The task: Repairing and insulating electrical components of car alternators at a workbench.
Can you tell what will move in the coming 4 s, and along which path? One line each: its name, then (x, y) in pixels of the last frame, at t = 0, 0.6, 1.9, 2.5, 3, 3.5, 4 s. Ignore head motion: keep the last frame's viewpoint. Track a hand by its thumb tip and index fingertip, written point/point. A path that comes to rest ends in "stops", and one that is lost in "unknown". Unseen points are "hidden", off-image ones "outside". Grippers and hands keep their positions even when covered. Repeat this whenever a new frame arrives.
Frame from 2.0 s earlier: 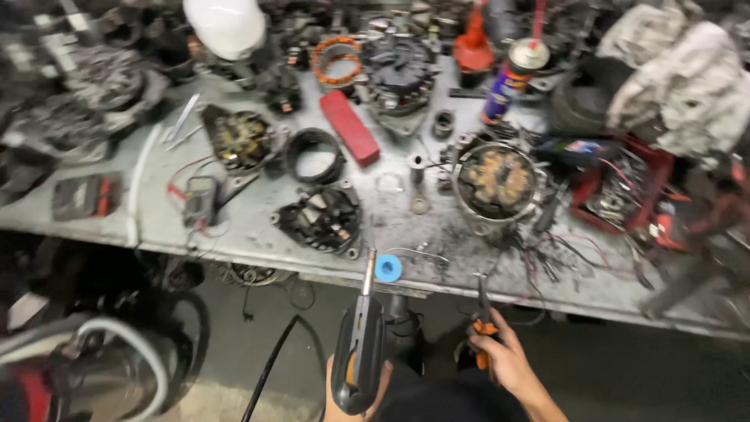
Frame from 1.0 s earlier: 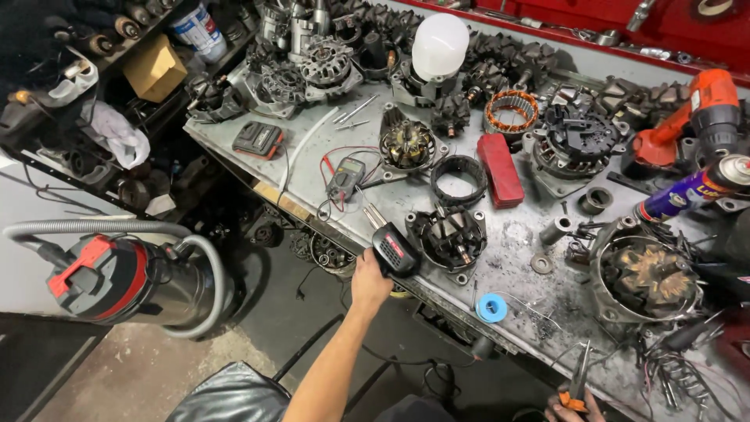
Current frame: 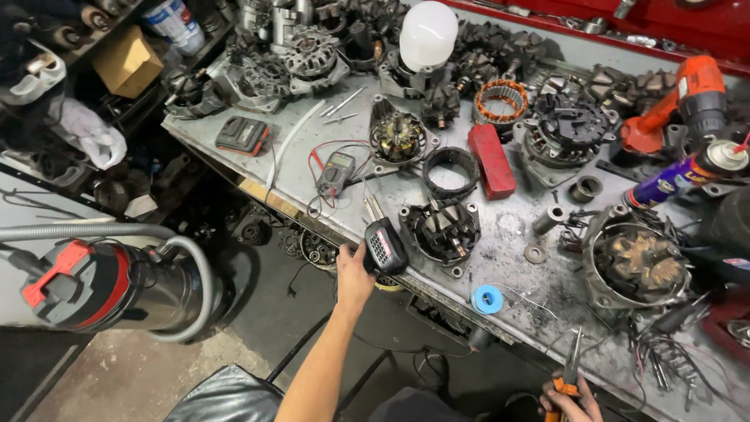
black soldering gun: (383, 246) (388, 255) (385, 228) (385, 237) stops
orange-handled needle-nose pliers: (567, 381) (566, 394) (565, 390) (585, 418) (588, 420) outside outside
alligator clip on black wire: (578, 332) (578, 341) (578, 338) (602, 363) (610, 369) (620, 364) (631, 390)
left hand: (368, 273)/(366, 239) (363, 272)/(371, 240) (373, 264)/(359, 214) (344, 181)/(330, 171) (486, 282)/(486, 266) (603, 377)/(598, 371) (594, 367)/(594, 360)
right hand: (553, 394)/(554, 375) (551, 405)/(554, 384) (552, 402)/(554, 381) outside/(572, 407) outside/(578, 407) outside/(597, 406) outside

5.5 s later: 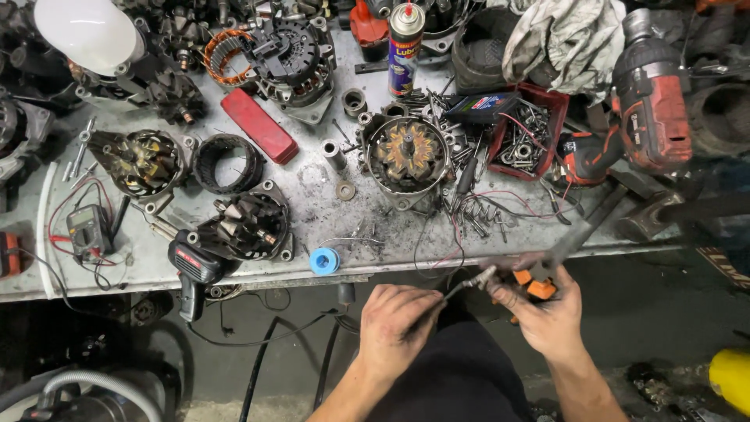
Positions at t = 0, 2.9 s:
right hand: (496, 297)/(518, 271) outside

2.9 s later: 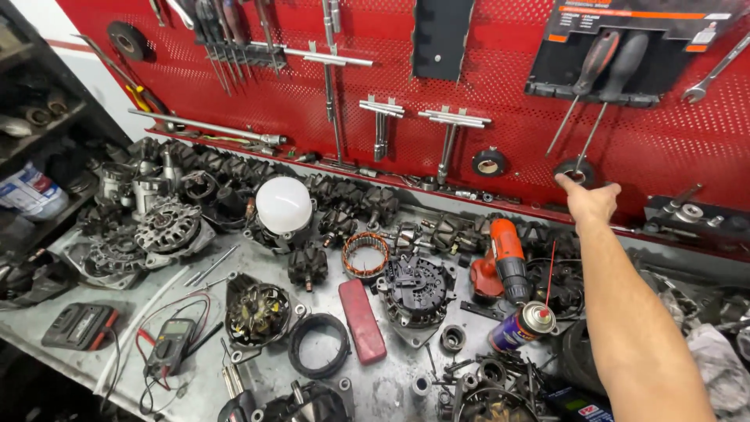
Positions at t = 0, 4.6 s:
black electrical tape roll: (574, 173) (588, 371)
right hand: (560, 178)/(608, 187) (593, 372)/(587, 338)

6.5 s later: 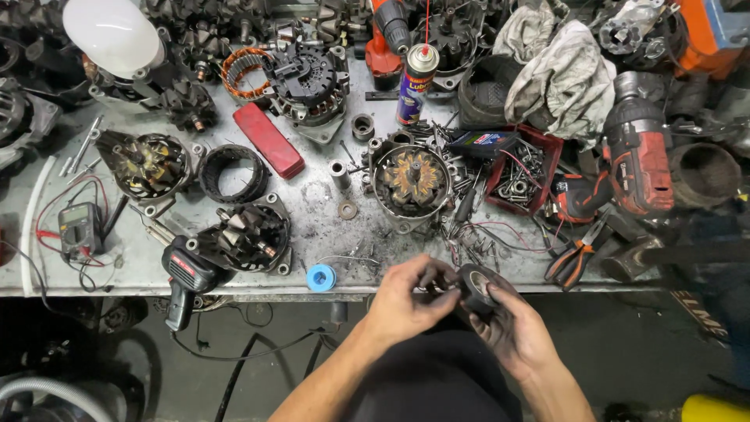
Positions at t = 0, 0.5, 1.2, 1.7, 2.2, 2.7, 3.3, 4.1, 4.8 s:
black electrical tape roll: (478, 288) (475, 290) (467, 309) (461, 273) (442, 254) (434, 258) (435, 262) (441, 268) (439, 289)
alligator clip on black wire: (445, 285) (443, 284) (439, 283) (440, 277) (443, 273) (437, 258) (443, 263) (445, 269) (436, 276)
left hand: (451, 297)/(452, 280) (440, 297)/(447, 281) (426, 273)/(420, 269) (418, 261)/(425, 272) (419, 280)/(420, 301) (416, 266)/(419, 270) (419, 268)/(427, 255) (428, 272)/(427, 259) (421, 270)/(423, 264)
right hand: (494, 292)/(478, 271) (490, 294)/(476, 272) (479, 312)/(469, 279) (461, 286)/(456, 259) (430, 290)/(437, 231) (418, 295)/(430, 231) (420, 299)/(430, 237) (418, 306)/(431, 243) (423, 321)/(435, 266)

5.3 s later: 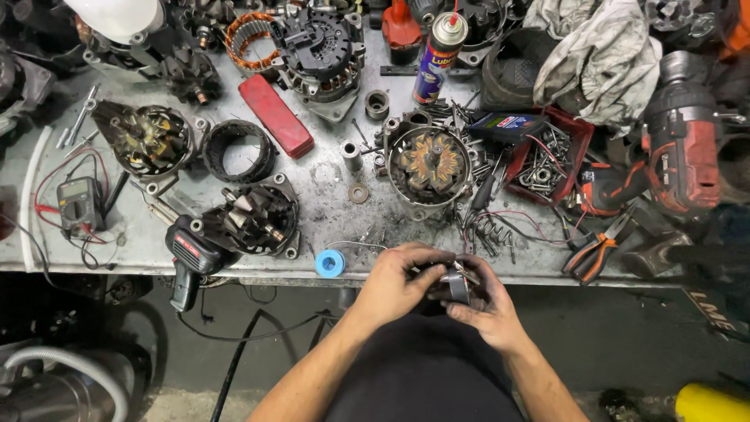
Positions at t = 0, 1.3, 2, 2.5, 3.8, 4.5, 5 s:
black electrical tape roll: (457, 287) (445, 288) (452, 294) (458, 307) (463, 318) (454, 325) (474, 323)
alligator clip on black wire: (458, 271) (440, 246) (449, 266) (464, 288) (461, 285) (454, 299) (474, 301)
left hand: (440, 272)/(448, 256) (428, 248)/(428, 245) (438, 269)/(440, 263) (442, 286)/(449, 281) (436, 290)/(443, 280) (439, 291)/(414, 285) (437, 330)/(455, 282)
right hand: (452, 313)/(460, 259) (445, 309)/(459, 296) (446, 322)/(457, 298) (449, 334)/(455, 309) (462, 342)/(462, 314) (465, 362)/(465, 337) (476, 356)/(496, 337)

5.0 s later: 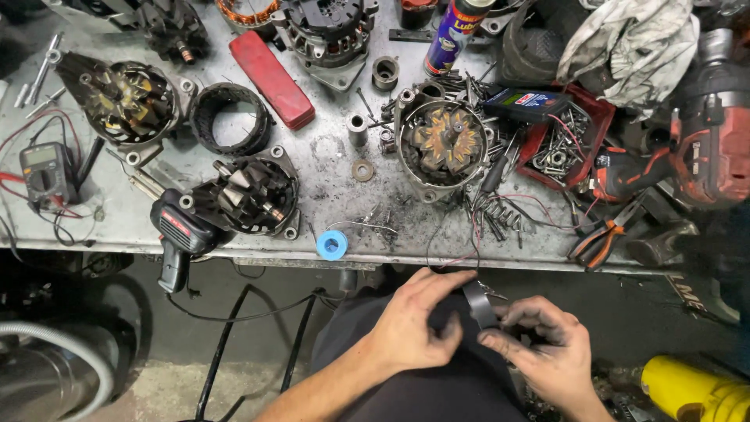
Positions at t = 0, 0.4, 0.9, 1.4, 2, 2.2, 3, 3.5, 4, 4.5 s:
black electrical tape roll: (483, 312) (466, 294) (469, 283) (476, 282) (477, 272) (475, 268) (461, 279) (466, 287) (456, 306) (455, 297)
alligator clip on black wire: (491, 293) (487, 302) (490, 308) (489, 321) (481, 298) (473, 288) (453, 253) (462, 264) (453, 266) (465, 274)
left hand: (450, 322)/(472, 273) (480, 331)/(463, 259) (470, 297)/(478, 275) (470, 333)/(474, 300) (457, 295)/(453, 275) (450, 289)/(454, 271) (438, 266)/(433, 254) (436, 270)/(445, 254) (433, 265)/(432, 256) (431, 284)/(438, 265)
right hand: (484, 345)/(506, 327) (514, 312)/(523, 283) (484, 322)/(468, 247) (487, 320)/(479, 250) (474, 299)/(475, 258) (469, 294)/(475, 249) (460, 304)/(461, 281) (469, 308)/(475, 285) (455, 336)/(455, 306) (459, 328)/(465, 305)

